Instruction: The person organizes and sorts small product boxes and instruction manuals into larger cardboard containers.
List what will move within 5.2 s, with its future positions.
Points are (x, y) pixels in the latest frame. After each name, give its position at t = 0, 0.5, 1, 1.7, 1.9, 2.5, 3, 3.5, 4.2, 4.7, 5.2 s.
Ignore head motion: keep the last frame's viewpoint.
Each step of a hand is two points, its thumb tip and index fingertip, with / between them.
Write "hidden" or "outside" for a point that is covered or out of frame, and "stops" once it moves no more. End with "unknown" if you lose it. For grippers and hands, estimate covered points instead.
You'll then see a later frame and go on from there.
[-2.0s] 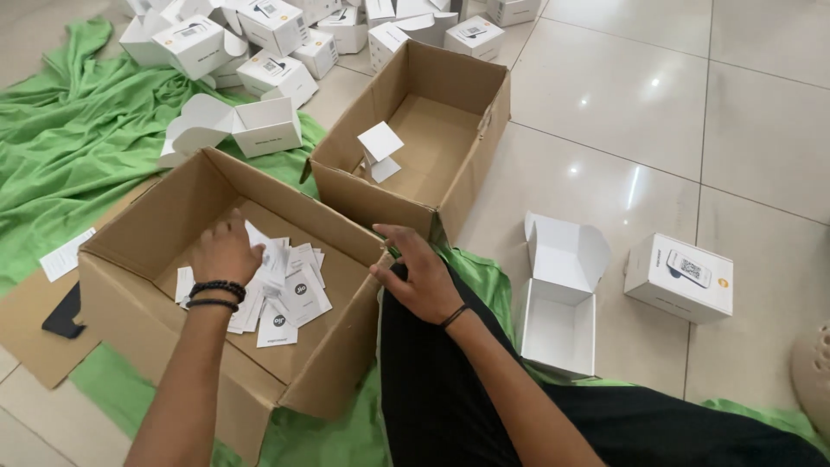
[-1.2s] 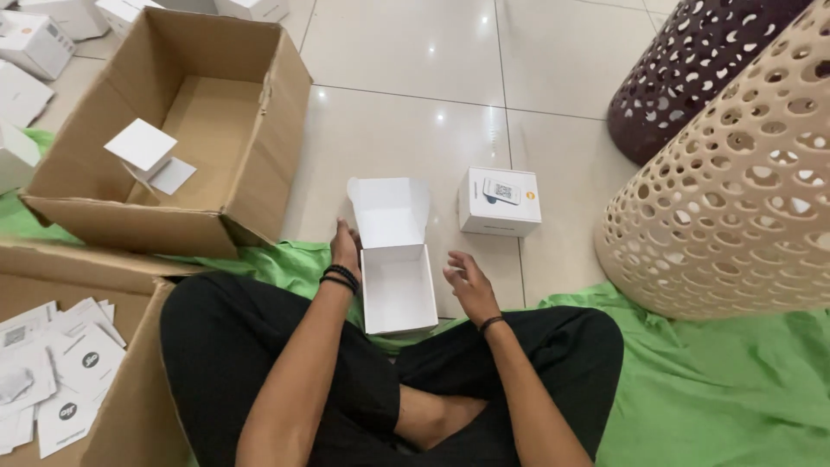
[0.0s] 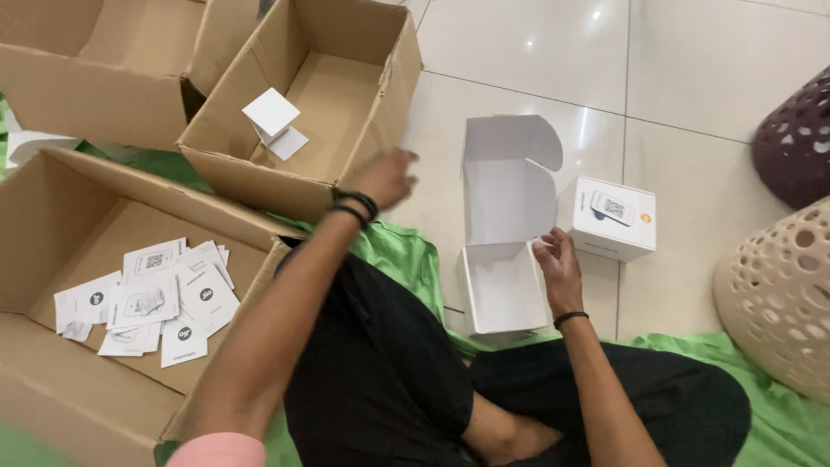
white product box: (506, 246) (514, 261) (511, 256) (498, 241) (495, 241) (496, 230) (497, 235) (489, 267) (422, 62) hidden hidden
white product box: (611, 218) (611, 218) (611, 218) (611, 218) (611, 218) (611, 218) (611, 218) (611, 218) (611, 218) (611, 218) (586, 212)
cardboard carton with long flap: (117, 58) (147, 9) (150, 16) (217, 69) (218, 68) (223, 61) stops
open cardboard carton: (309, 110) (309, 110) (309, 110) (309, 110) (309, 110) (352, 100) (374, 119) stops
left hand: (413, 179)/(415, 158) (234, 81)/(196, 58) (209, 62)/(188, 67) (279, 131)/(266, 126) (316, 110)/(292, 86) (278, 120)/(284, 96) (466, 168)/(459, 176) (463, 239)/(467, 219) (379, 39)/(372, 39) (516, 167)/(509, 159) (549, 202)/(539, 202)
right hand: (534, 245)/(549, 229) (541, 271)/(553, 248) (536, 267)/(547, 246) (522, 258)/(535, 237) (517, 257)/(531, 234) (517, 252)/(530, 230) (554, 216)/(538, 225) (530, 252)/(530, 234) (564, 253)/(545, 246) (600, 255)/(591, 249) (608, 237)/(626, 228)

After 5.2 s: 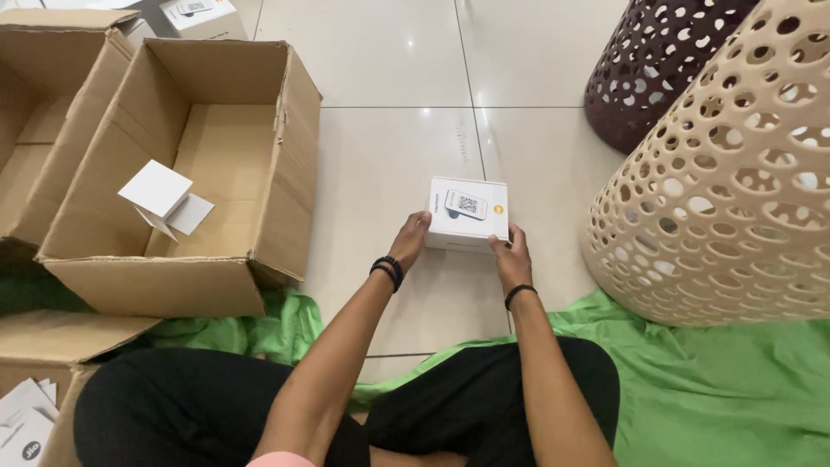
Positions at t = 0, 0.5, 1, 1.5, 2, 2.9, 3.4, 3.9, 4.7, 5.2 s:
white product box: (467, 214) (438, 250) (411, 276) (414, 298) (398, 281) (398, 285) (397, 275) (389, 298) (375, 272) (375, 272)
folded white cardboard insert: hidden hidden hidden hidden hidden hidden (408, 284) (388, 226) (246, 208) (246, 208)
slotted white cardboard insert: hidden hidden hidden hidden hidden hidden hidden (397, 305) (402, 287) (369, 255)
left hand: (429, 215)/(424, 215) (402, 253)/(402, 268) (383, 297)/(380, 299) (402, 296)/(421, 289) (390, 282)/(411, 274) (405, 291)/(433, 315) (393, 310)/(398, 277) (382, 279)/(358, 224) (340, 275)/(317, 239) (299, 254)/(337, 239)
right hand: (491, 235)/(506, 220) (486, 251)/(484, 239) (455, 265)/(460, 241) (444, 257)/(432, 254) (449, 275)/(451, 268) (397, 331)/(403, 319) (416, 353)/(407, 343) (402, 342)/(403, 332) (394, 304)/(394, 291) (329, 301)/(337, 282)

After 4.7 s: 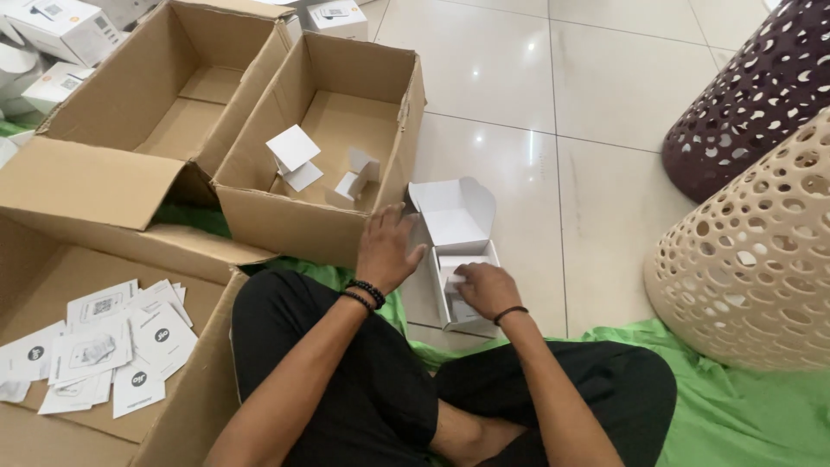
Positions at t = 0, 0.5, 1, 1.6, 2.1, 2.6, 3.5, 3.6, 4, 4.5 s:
white product box: (460, 253) (460, 253) (460, 253) (466, 254) (459, 264) (456, 267) (446, 267) stops
slotted white cardboard insert: (460, 279) (438, 243) (170, 88) (168, 126) stops
bunch of instruction leaflets: hidden hidden hidden (466, 289) (465, 301) (462, 301) (247, 236) (161, 246) (162, 309) (162, 309)
left hand: (424, 248)/(413, 213) (408, 216)/(432, 215) (364, 208)/(379, 201) (455, 288)/(462, 280) (454, 302)/(459, 292) (457, 302)/(459, 290) (223, 244)/(201, 211) (131, 256)/(89, 222) (328, 257)/(322, 237) (464, 318)/(464, 318)
right hand: (460, 287)/(460, 276) (423, 261)/(432, 248) (194, 102)/(174, 55) (479, 308)/(475, 302) (447, 340)/(449, 342) (449, 341)/(450, 343) (335, 268)/(334, 262) (310, 277)/(310, 273) (406, 266)/(403, 264) (493, 281)/(487, 280)

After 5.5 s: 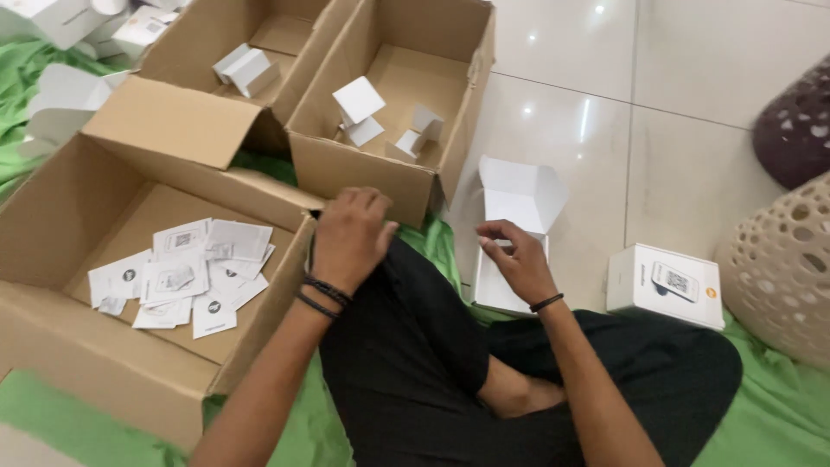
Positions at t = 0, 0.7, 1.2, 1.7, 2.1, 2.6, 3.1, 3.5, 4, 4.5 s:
white product box: (514, 233) (514, 233) (511, 236) (535, 279) (537, 240) hidden hidden hidden hidden hidden
white product box: (665, 287) (650, 271) (674, 289) (674, 289) (674, 289) (674, 289) (562, 253) (553, 243) (542, 251) (540, 244)
left hand: (392, 229)/(385, 207) (534, 284)/(541, 270) (463, 197)/(481, 208) (500, 251)/(508, 230) (514, 203)/(506, 191) (531, 107)/(531, 112) (523, 252)/(500, 254) (522, 235)/(491, 213) (503, 230)/(502, 227) (557, 238)/(559, 199)
right hand: (484, 241)/(481, 230) (605, 277)/(647, 245) (552, 222)/(539, 214) (565, 258)/(563, 239) (614, 238)/(595, 230) (647, 243)/(637, 236) (562, 268)/(605, 238) (568, 266)/(585, 241) (561, 264)/(588, 232) (537, 279)/(574, 243)

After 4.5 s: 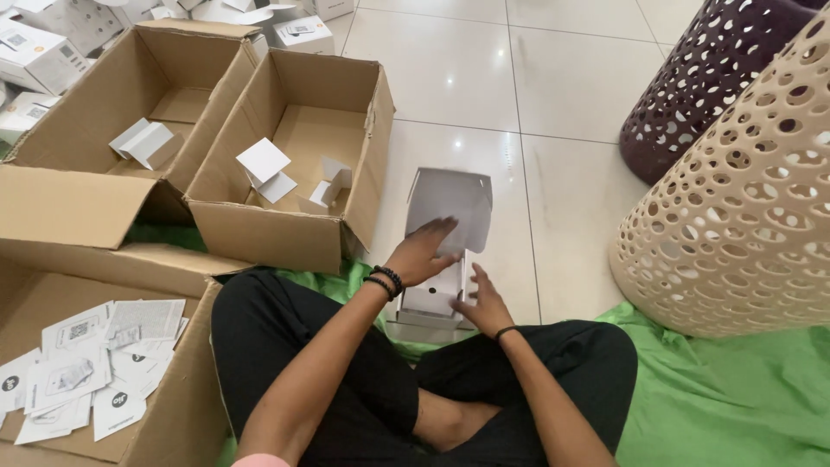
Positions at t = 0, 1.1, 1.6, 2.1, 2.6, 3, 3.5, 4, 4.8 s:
white product box: (437, 266) (423, 269) (426, 270) (424, 270) (419, 270) (412, 270) (411, 272) (412, 272) (374, 309)
folded white cardboard insert: (432, 291) (338, 151) (291, 168) stops
slotted white cardboard insert: hidden (426, 298) (431, 301) (214, 120) (128, 167) stops
bunch of instruction leaflets: hidden hidden hidden (420, 310) (420, 310) (425, 308) (428, 314) (432, 313) (138, 323)
left hand: (457, 257)/(454, 221) (346, 181)/(308, 131) (422, 311)/(423, 311) (216, 159)/(204, 157) (402, 276)/(398, 265) (413, 328)/(419, 292) (418, 312)/(424, 286) (427, 322)/(430, 300) (106, 327)/(71, 281)
right hand: (453, 299)/(481, 259) (457, 318)/(462, 279) (448, 325)/(456, 310) (445, 311)/(457, 289) (448, 320)/(455, 292) (441, 309)/(443, 279) (443, 315)/(441, 286) (441, 322)/(444, 278) (154, 330)/(143, 302)

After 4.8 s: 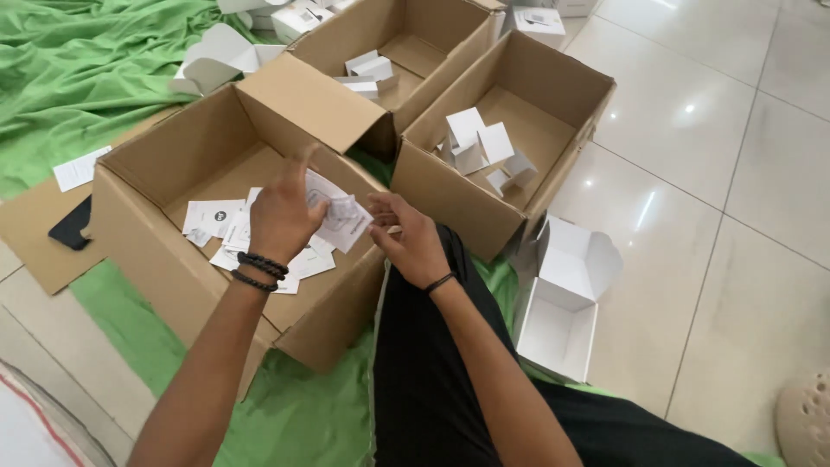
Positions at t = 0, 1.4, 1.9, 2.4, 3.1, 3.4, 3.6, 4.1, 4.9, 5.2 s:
white product box: (562, 305) (559, 314) (552, 10) hidden hidden hidden hidden hidden hidden hidden
white product box: hidden hidden hidden (753, 163) (618, 316) (594, 311) (583, 314) (598, 321) (615, 290) (616, 278)
bunch of instruction leaflets: (335, 214) (277, 253) stops
left hand: (333, 208)/(325, 160) (563, 278)/(544, 257) outside/(478, 12) (575, 220)/(572, 222) (588, 311)/(566, 291) (583, 290)/(574, 264) (577, 283)/(566, 258) (581, 281)/(575, 247) (607, 223)/(586, 235) (586, 202)/(575, 208)
right hand: (371, 229)/(372, 202) (606, 305)/(608, 289) (650, 313)/(634, 306) (629, 309)/(619, 302) (615, 323)/(666, 311) (626, 327)/(626, 327) (616, 328)/(632, 312) (645, 325)/(643, 322) (602, 326)/(611, 301) (561, 343)/(586, 307)

